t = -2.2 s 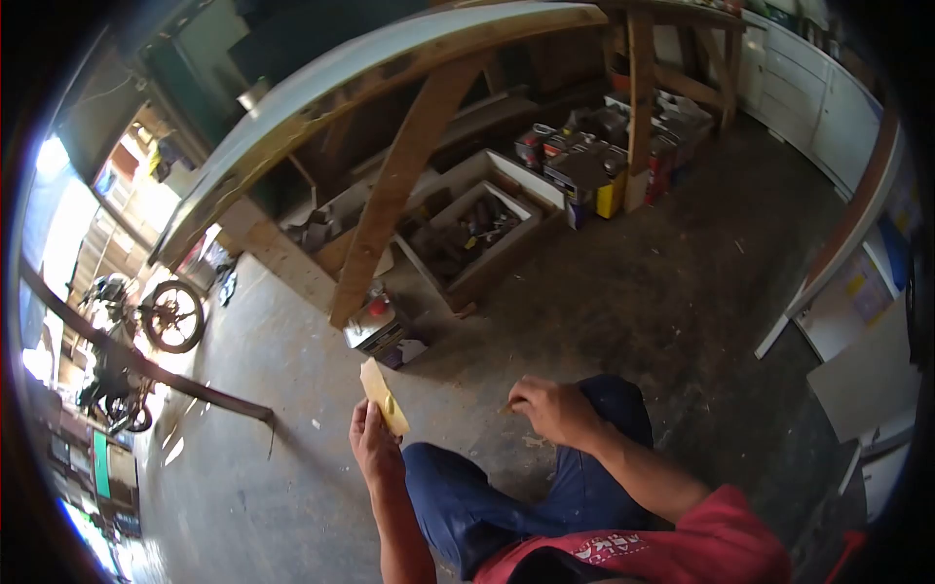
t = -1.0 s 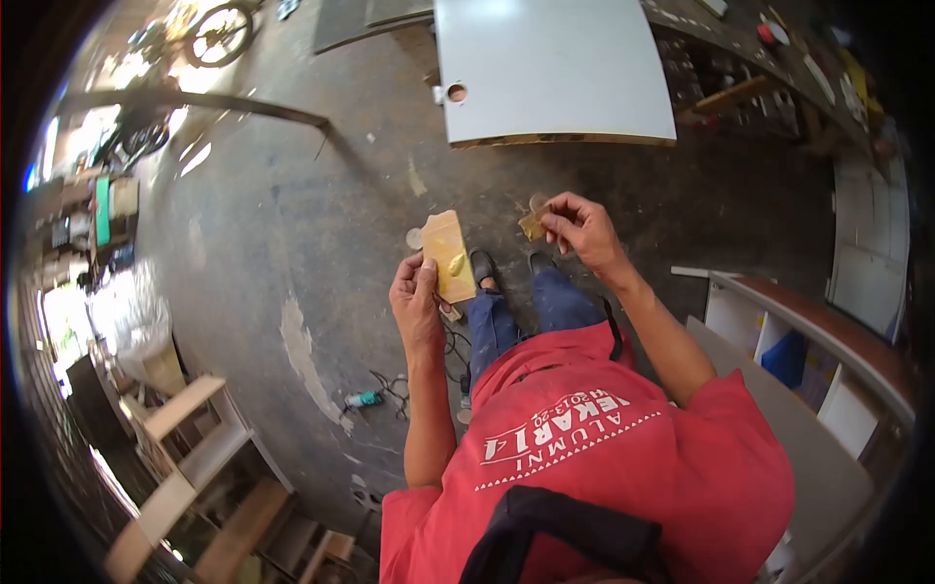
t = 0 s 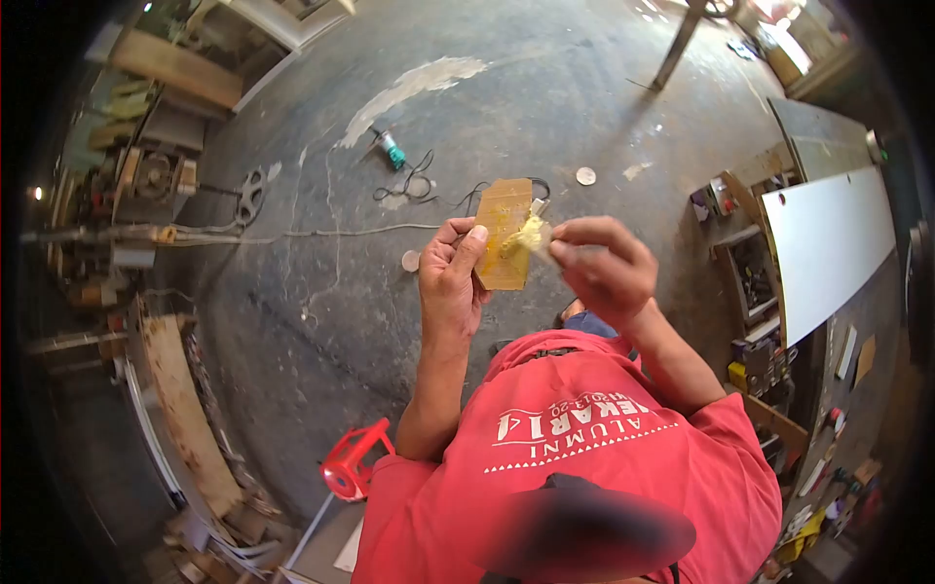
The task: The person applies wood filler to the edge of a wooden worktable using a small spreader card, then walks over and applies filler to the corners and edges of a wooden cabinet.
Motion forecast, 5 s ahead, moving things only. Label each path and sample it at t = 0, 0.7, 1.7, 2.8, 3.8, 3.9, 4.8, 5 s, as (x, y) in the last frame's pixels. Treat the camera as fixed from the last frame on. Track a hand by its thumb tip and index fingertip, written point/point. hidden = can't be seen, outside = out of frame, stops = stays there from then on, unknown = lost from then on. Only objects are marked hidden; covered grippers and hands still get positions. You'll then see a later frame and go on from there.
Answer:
large tan palette card with yellow filler: (504, 234) (241, 302) (164, 380) (125, 345) (116, 292) (118, 290) (113, 250) (114, 254)
small tan spreader card: (538, 238) (242, 284) (166, 379) (127, 336) (114, 277) (117, 271) (118, 214) (116, 213)
left hand: (481, 229)/(485, 223) (232, 310)/(238, 307) (163, 384)/(165, 383) (124, 349)/(126, 348) (114, 295)/(116, 295) (117, 293)/(118, 292) (111, 253)/(113, 252) (112, 256)/(113, 256)
right hand: (555, 253)/(561, 243) (260, 281)/(240, 282) (167, 371)/(161, 376) (129, 333)/(124, 335) (115, 274)/(114, 274) (118, 267)/(116, 268) (117, 212)/(118, 213) (116, 212)/(116, 213)

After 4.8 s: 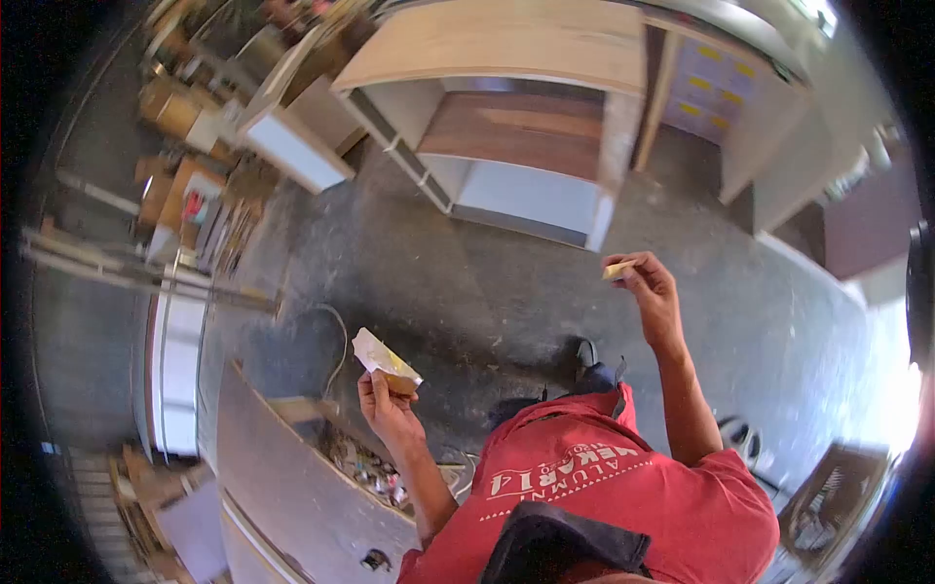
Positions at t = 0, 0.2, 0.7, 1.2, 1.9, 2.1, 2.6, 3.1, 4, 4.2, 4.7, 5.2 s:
large tan palette card with yellow filler: (386, 362) (353, 335) (256, 238) (237, 182) (294, 66) (331, 43) (356, 39) (397, 55) stops
small tan spreader card: (617, 270) (536, 180) (366, 137) (308, 108) (313, 82) (327, 82) (327, 96) (336, 96) (349, 83) (341, 88) stops
left hand: (370, 375)/(376, 370) (341, 347)/(346, 346) (246, 247)/(250, 248) (230, 184)/(233, 188) (288, 65)/(293, 65) (326, 39)/(331, 39) (355, 31)/(361, 35) (395, 50)/(401, 55) stops
right hand: (627, 268)/(619, 269) (542, 176)/(536, 179) (368, 137)/(368, 139) (312, 105)/(311, 106) (315, 82)/(317, 81) (325, 83)/(328, 85) (322, 99)/(325, 100) (334, 96)/(333, 98) (352, 81)/(347, 81) (343, 86)/(339, 86) stops

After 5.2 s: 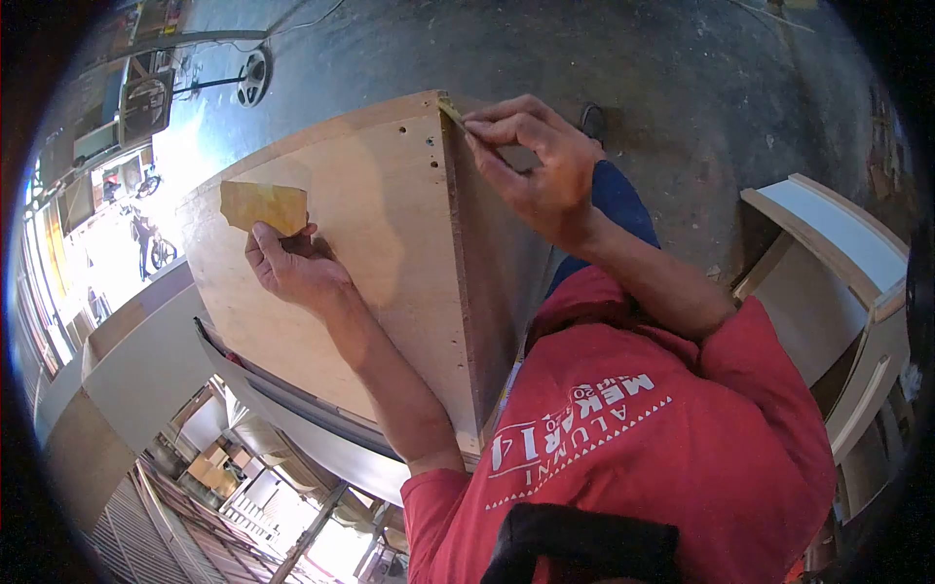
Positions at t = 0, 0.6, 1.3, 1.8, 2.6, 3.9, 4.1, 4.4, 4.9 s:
small tan spreader card: (454, 115) (465, 96) (446, 64) (465, 100) (471, 98) (455, 96) (461, 103) (472, 96) (478, 98)
right hand: (481, 142)/(480, 130) (487, 112)/(488, 98) (478, 88)/(476, 77) (498, 122)/(493, 109) (498, 120)/(495, 106) (481, 115)/(488, 110) (482, 124)/(486, 121) (493, 118)/(500, 111) (502, 120)/(501, 104)

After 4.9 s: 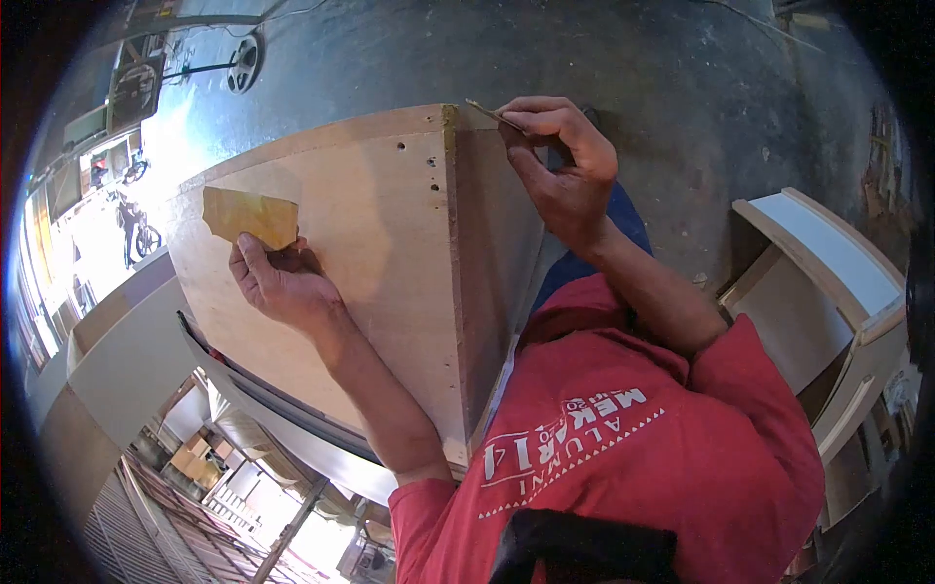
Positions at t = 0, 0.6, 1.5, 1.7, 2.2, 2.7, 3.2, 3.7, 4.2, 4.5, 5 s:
large tan palette card with yellow filler: (251, 218) (251, 217) (419, 262) (380, 296) (358, 297) (319, 282) (301, 275) (314, 263) (346, 274) (355, 276) (303, 211)
small tan spreader card: (486, 112) (460, 133) (476, 261) (486, 285) (532, 260) (473, 341) (535, 239) (492, 186) (411, 293) (430, 301) (493, 120)
left hand: (241, 240)/(251, 231) (239, 241)/(248, 232) (355, 270)/(384, 237) (298, 305)/(333, 252) (299, 314)/(327, 270) (270, 302)/(286, 270) (258, 304)/(272, 279) (276, 284)/(288, 264) (314, 288)/(320, 279) (326, 289)/(331, 282) (281, 229)/(284, 226)
right hand: (510, 138)/(512, 122) (485, 152)/(487, 147) (524, 292)/(514, 310) (539, 299)/(531, 303) (570, 269)/(547, 234) (529, 324)/(509, 339) (577, 250)/(579, 243) (548, 197)/(546, 184) (478, 305)/(436, 324) (505, 295)/(453, 301) (528, 137)/(523, 118)

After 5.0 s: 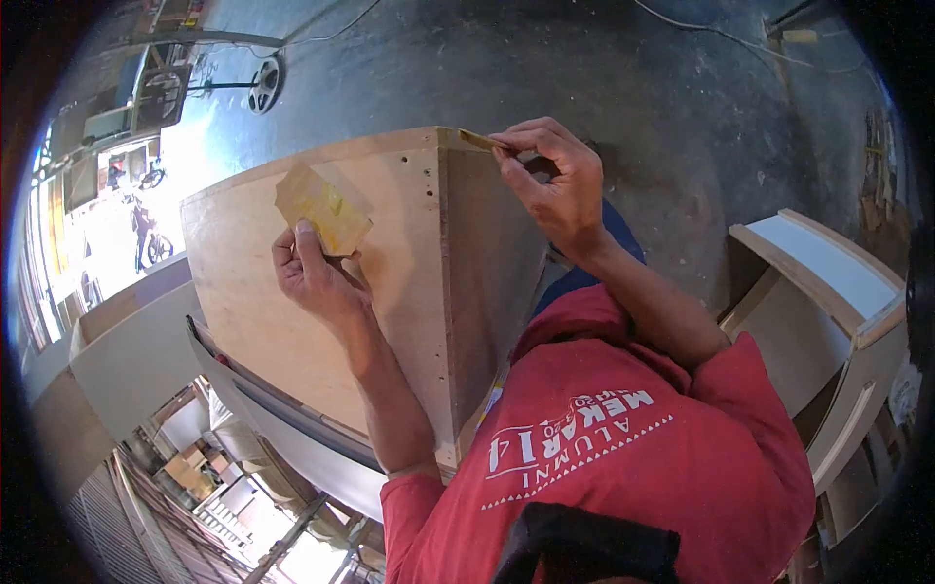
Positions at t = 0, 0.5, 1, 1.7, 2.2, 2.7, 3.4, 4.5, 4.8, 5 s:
large tan palette card with yellow filler: (323, 210) (331, 205) (332, 204) (332, 205) (333, 204) (332, 203) (331, 204) (332, 205) (373, 218) (389, 223)
small tan spreader card: (478, 140) (458, 135) (447, 149) (456, 138) (462, 140) (458, 132) (454, 144) (481, 141) (435, 192) (412, 210)
left hand: (304, 223)/(306, 222) (307, 221)/(308, 221) (309, 219)/(310, 218) (304, 219)/(312, 219) (306, 220)/(313, 218) (305, 219)/(312, 217) (302, 221)/(311, 218) (304, 221)/(312, 220) (336, 224)/(346, 216) (351, 226)/(362, 209)
right hand: (505, 153)/(501, 139) (486, 152)/(480, 139) (458, 178)/(459, 160) (477, 160)/(475, 142) (486, 159)/(486, 147) (484, 150)/(483, 135) (481, 163)/(480, 152) (504, 153)/(500, 141) (471, 209)/(463, 190) (453, 236)/(433, 227)

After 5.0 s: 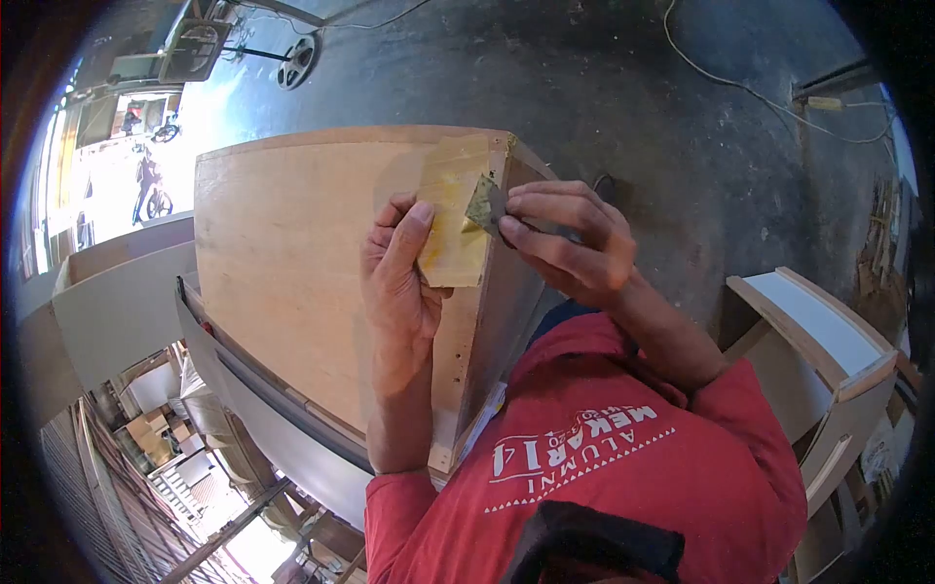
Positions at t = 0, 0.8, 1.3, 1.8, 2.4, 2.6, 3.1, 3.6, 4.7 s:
large tan palette card with yellow filler: (454, 213) (393, 176) stops
small tan spreader card: (488, 204) (537, 149) (534, 145) (532, 142) (528, 142) (528, 142) (525, 147) (525, 154) (523, 166)
left hand: (416, 207)/(428, 193) (365, 187)/(371, 182) (368, 186)/(371, 181) (370, 185)/(373, 182) stops
right hand: (518, 237)/(511, 224) (555, 159)/(555, 151) (552, 157)/(552, 149) (552, 154)/(549, 142) (551, 157)/(550, 143) (552, 156)/(549, 143) (550, 162)/(549, 148) (549, 172)/(549, 160) (553, 185)/(544, 178)

